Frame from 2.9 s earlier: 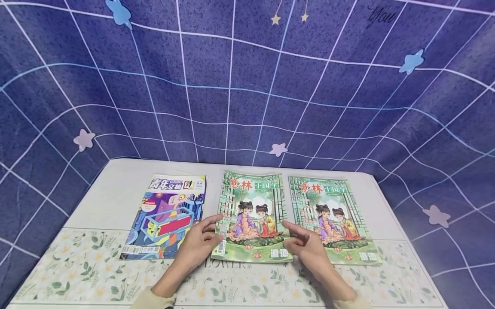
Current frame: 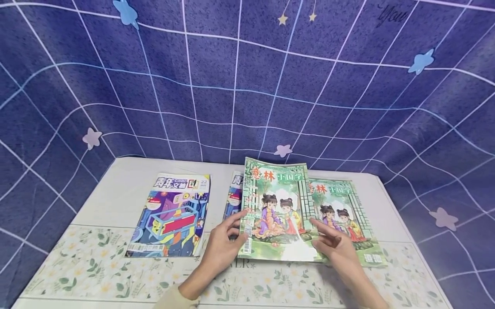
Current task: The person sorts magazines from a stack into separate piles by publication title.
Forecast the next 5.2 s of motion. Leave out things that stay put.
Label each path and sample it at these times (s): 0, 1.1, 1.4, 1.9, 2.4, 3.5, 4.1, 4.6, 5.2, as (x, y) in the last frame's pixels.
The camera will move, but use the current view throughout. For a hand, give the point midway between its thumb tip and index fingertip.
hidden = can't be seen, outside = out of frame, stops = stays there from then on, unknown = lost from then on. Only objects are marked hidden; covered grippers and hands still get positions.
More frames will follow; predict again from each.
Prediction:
green magazine with two girls on the cover: (278, 209) (290, 212) (293, 212) (300, 214) (306, 216) (316, 222) (322, 225) (327, 226) (332, 226)
left hand: (243, 223) (256, 227) (259, 227) (266, 229) (273, 230) (284, 233) (290, 235) (295, 236) (302, 237)
right hand: (305, 231) (318, 233) (321, 233) (328, 235) (336, 236) (348, 240) (354, 244) (358, 245) (365, 246)

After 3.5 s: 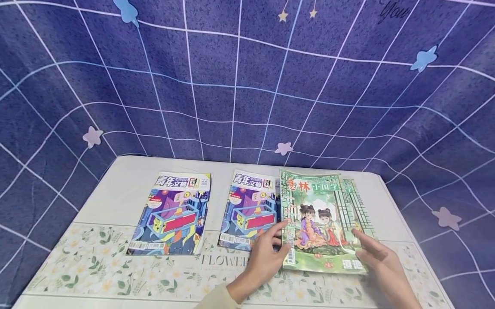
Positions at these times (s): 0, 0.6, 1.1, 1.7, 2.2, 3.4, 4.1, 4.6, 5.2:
green magazine with two girls on the cover: (317, 221) (323, 224) (328, 225) (333, 225) (338, 225) (342, 222) stops
left hand: (285, 232) (290, 234) (296, 235) (303, 236) (308, 236) (307, 236) (311, 240) stops
right hand: (349, 239) (355, 243) (359, 245) (366, 245) (370, 245) (372, 240) (375, 234) (375, 233) (376, 237)

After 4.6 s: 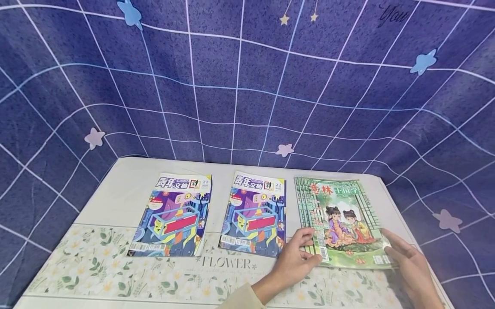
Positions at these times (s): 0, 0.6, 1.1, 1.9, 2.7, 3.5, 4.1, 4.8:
left hand: (313, 243) (313, 244) (313, 244) (308, 241) (295, 233) (278, 225) (264, 223) (248, 220)
right hand: (376, 235) (377, 239) (376, 239) (380, 237) (383, 234) (357, 230) (339, 228) (315, 230)

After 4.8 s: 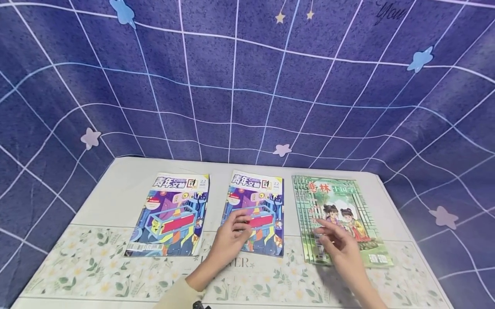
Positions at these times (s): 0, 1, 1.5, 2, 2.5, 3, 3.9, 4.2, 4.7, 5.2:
left hand: (246, 219) (218, 213) (216, 216) (216, 217) (217, 217) (218, 217) (223, 218) stops
right hand: (313, 229) (296, 231) (290, 230) (282, 231) (278, 236) stops

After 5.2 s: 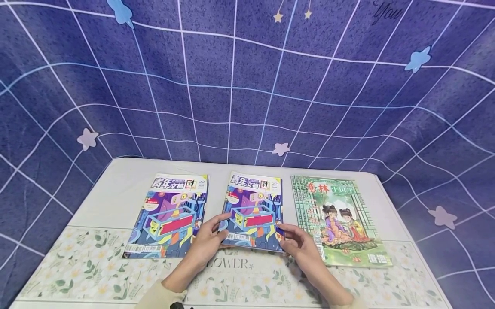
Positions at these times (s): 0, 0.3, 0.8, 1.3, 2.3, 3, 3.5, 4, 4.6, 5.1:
purple illustrated magazine: (252, 210) (252, 210) (252, 211) (253, 209) (245, 208) (234, 210) (223, 210) (218, 209) (210, 207) (203, 206)
left hand: (224, 221) (224, 223) (223, 227) (222, 227) (212, 228) (198, 230) (187, 232) (181, 230) (171, 229) (164, 228)
right hand: (274, 234) (273, 233) (274, 234) (273, 235) (266, 235) (253, 237) (242, 236) (235, 234) (225, 233) (218, 233)

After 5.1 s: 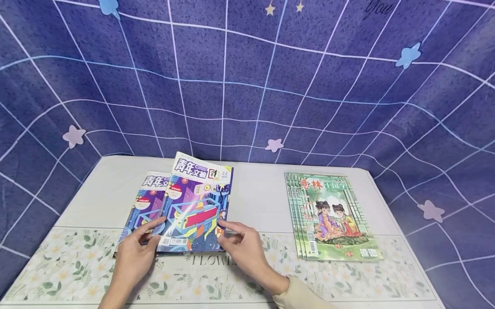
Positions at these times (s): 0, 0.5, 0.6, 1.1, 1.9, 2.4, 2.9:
purple illustrated magazine: (196, 204) (189, 204) (187, 204) (180, 205) (176, 211) stops
left hand: (156, 227) (147, 227) (146, 227) (137, 227) (133, 229) stops
right hand: (212, 231) (204, 230) (203, 230) (195, 230) (192, 234) stops

